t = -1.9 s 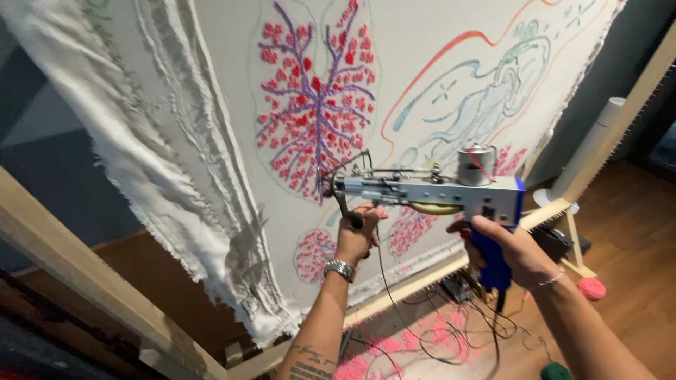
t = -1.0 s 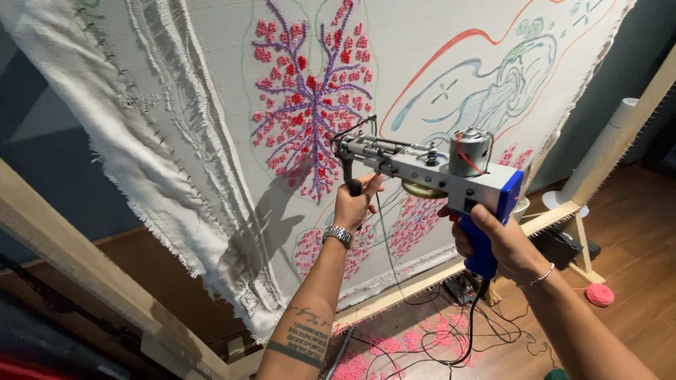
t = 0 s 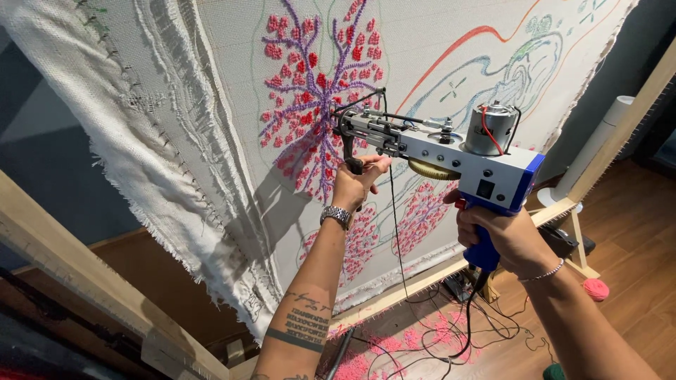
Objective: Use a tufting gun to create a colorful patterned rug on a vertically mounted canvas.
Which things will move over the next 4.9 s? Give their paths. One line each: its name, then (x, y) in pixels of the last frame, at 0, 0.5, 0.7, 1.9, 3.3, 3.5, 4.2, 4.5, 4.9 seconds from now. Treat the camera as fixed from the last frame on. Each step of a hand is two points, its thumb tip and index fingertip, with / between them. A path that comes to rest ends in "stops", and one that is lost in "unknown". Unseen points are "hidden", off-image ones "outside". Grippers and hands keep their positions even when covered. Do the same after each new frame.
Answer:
silver and blue tufting gun: (446, 158) (422, 159) (397, 169) (412, 157) (492, 181) (505, 183) (514, 195) (512, 199) (507, 204)
dark green yarn strand: (395, 224) (393, 218) (387, 233) (380, 212) hidden hidden hidden hidden hidden
left hand: (387, 162)/(385, 159) (380, 157)/(374, 155) (362, 161)/(355, 162) (362, 148)/(344, 143) (387, 177)/(383, 161) (336, 123)/(320, 106) (331, 117)/(316, 114) (325, 117)/(319, 116) (312, 126)/(311, 126)
right hand: (463, 216)/(452, 205) (433, 215)/(428, 202) (413, 217)/(421, 185) (417, 210)/(412, 199) (516, 237)/(490, 222) (527, 249)/(511, 230) (533, 259)/(510, 242) (528, 260)/(510, 247) (527, 265)/(505, 248)

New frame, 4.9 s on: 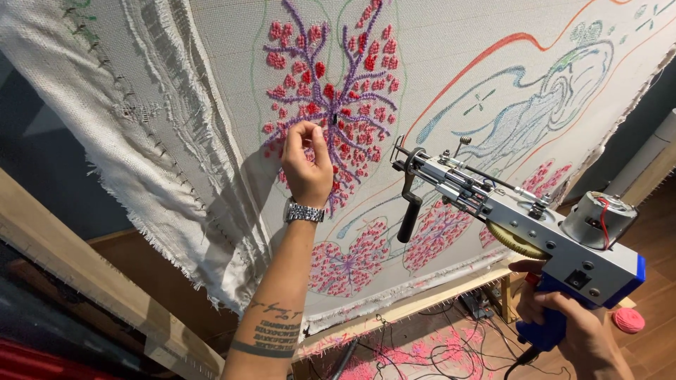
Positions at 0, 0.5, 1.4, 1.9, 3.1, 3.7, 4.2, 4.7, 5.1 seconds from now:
silver and blue tufting gun: (526, 226) (533, 232) (545, 244) (547, 249) (546, 248) (529, 263) (539, 274) (483, 291) (475, 299)
dark green yarn strand: hidden hidden hidden hidden hidden hidden (386, 198) (387, 326) (394, 321)
left hand: (317, 129)/(317, 128) (334, 117)/(329, 113) (342, 135)/(333, 112) (344, 136)/(338, 115) (354, 159)/(346, 151) (344, 131)/(336, 124) (370, 185)/(371, 192) (411, 256)/(406, 247) (403, 258)/(400, 266)
right hand: (541, 297)/(520, 273) (551, 303)/(524, 280) (561, 316)/(545, 305) (563, 320)/(545, 309) (562, 324)/(544, 309) (551, 333)/(532, 316) (557, 343)/(530, 316) (519, 360)/(521, 337) (512, 368)/(503, 349)

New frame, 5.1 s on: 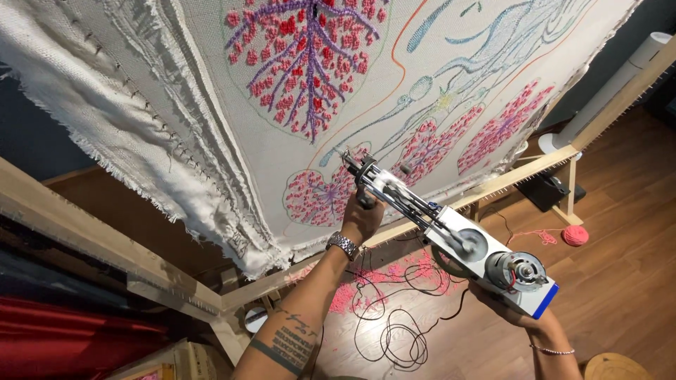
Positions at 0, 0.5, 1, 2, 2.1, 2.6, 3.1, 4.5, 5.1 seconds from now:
silver and blue tufting gun: (452, 234) (447, 239) (427, 227) (463, 197) (463, 197) (463, 198) (460, 204) stops
left hand: (382, 197)/(379, 205) (373, 208)/(374, 206) (362, 211)/(361, 211) (466, 306)/(463, 299) (467, 308)/(466, 299) (471, 312)/(471, 300) (469, 312)/(470, 302) (473, 313)/(469, 306) (472, 316)/(475, 310)
right hand: (481, 294)/(474, 278) (471, 290)/(469, 271) (459, 285)/(464, 267) (482, 255)/(468, 238) (482, 256)/(468, 239) (485, 259)/(472, 248) (484, 262)/(467, 248) (488, 265)/(472, 252) (487, 267)/(471, 254)

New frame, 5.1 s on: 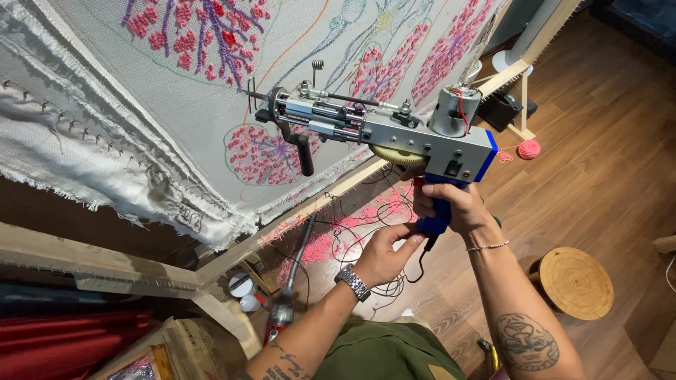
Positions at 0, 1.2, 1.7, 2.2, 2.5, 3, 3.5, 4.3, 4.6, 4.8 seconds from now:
silver and blue tufting gun: (397, 137) (398, 150) (412, 169) (457, 179) (459, 173) (382, 236) (354, 253) (359, 246) (375, 253) (360, 261)
dark green yarn strand: (334, 207) (334, 207) (334, 207) (334, 207) (334, 207) (334, 207) (347, 193) (348, 169) (385, 136) (447, 114)
left hand: (422, 240)/(425, 234) (347, 194)/(323, 183) (343, 168)/(338, 176) (392, 151)/(393, 146) (397, 148)/(395, 144) (322, 190)/(324, 201) (295, 199)/(297, 205) (337, 171)/(338, 162) (364, 169)/(366, 176) (350, 173)/(353, 179)
right hand: (427, 190)/(412, 182) (431, 199)/(420, 193) (446, 213)/(437, 206) (493, 224)/(490, 216) (507, 215)/(504, 209) (458, 260)/(423, 235) (355, 193)/(352, 192) (355, 162)/(353, 165) (404, 118)/(399, 118) (522, 72)/(521, 73)

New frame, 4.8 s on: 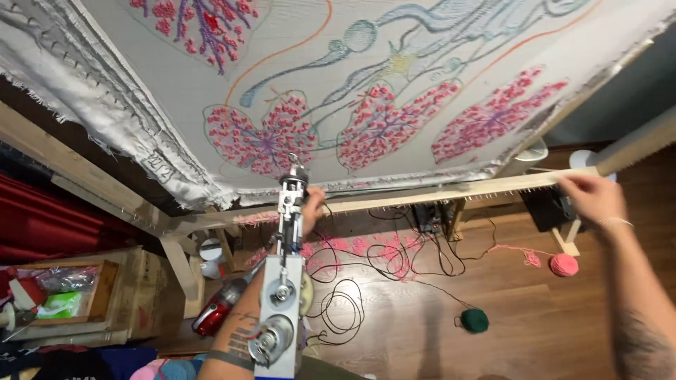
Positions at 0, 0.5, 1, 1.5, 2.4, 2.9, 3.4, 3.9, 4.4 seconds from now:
silver and blue tufting gun: (283, 277) (326, 280) (370, 294) (356, 278) (391, 268) (454, 274) (463, 271) (435, 258) (436, 258)
dark green yarn strand: (454, 185) (452, 205) (419, 201) (403, 207) (449, 199) (505, 176) (494, 164) (512, 190) (499, 182)
left hand: (322, 193)/(322, 199) (364, 191)/(361, 203) (399, 195)/(398, 205) (389, 186)/(389, 193) (422, 180)/(416, 189) (471, 183)/(468, 192) (475, 179)/(465, 189) (418, 176)/(427, 180) (419, 180)/(425, 182)
right hand: (558, 179)/(559, 181) (528, 213)/(532, 204) (429, 209)/(426, 209) (401, 196)/(399, 182) (452, 192)/(445, 196) (499, 152)/(490, 147) (486, 141)/(475, 140) (498, 192)/(501, 187) (484, 190)/(489, 191)

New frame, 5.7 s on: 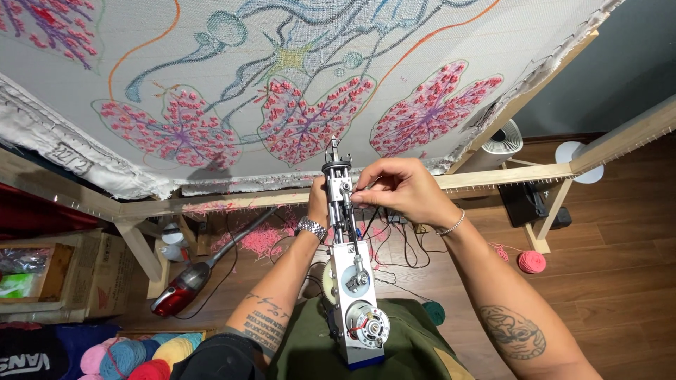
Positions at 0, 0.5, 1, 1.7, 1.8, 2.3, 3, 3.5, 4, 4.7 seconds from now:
silver and blue tufting gun: (351, 266) (351, 264) (351, 264) (351, 264) (351, 264) (352, 268) (353, 266) (352, 265) (352, 268) (366, 268)
dark green yarn strand: (368, 211) (365, 213) (363, 211) (368, 207) (367, 207) (362, 202) (365, 193) (370, 218) (367, 167) (431, 153)
left hand: (346, 183)/(350, 190) (339, 180)/(345, 187) (340, 180)/(343, 187) (341, 180)/(351, 182) (339, 178)/(350, 179) (344, 184)/(355, 183) (345, 184)/(353, 183) (340, 180)/(351, 185) (337, 182)/(349, 180) (375, 195)/(385, 167)
right hand: (359, 198)/(362, 191) (359, 196)/(358, 174) (357, 194)/(364, 184) (370, 191)/(364, 179) (369, 195)/(363, 182) (364, 202)/(358, 177) (367, 204)/(370, 196) (365, 198)/(360, 183) (376, 146)/(370, 133) (492, 107)/(495, 102)

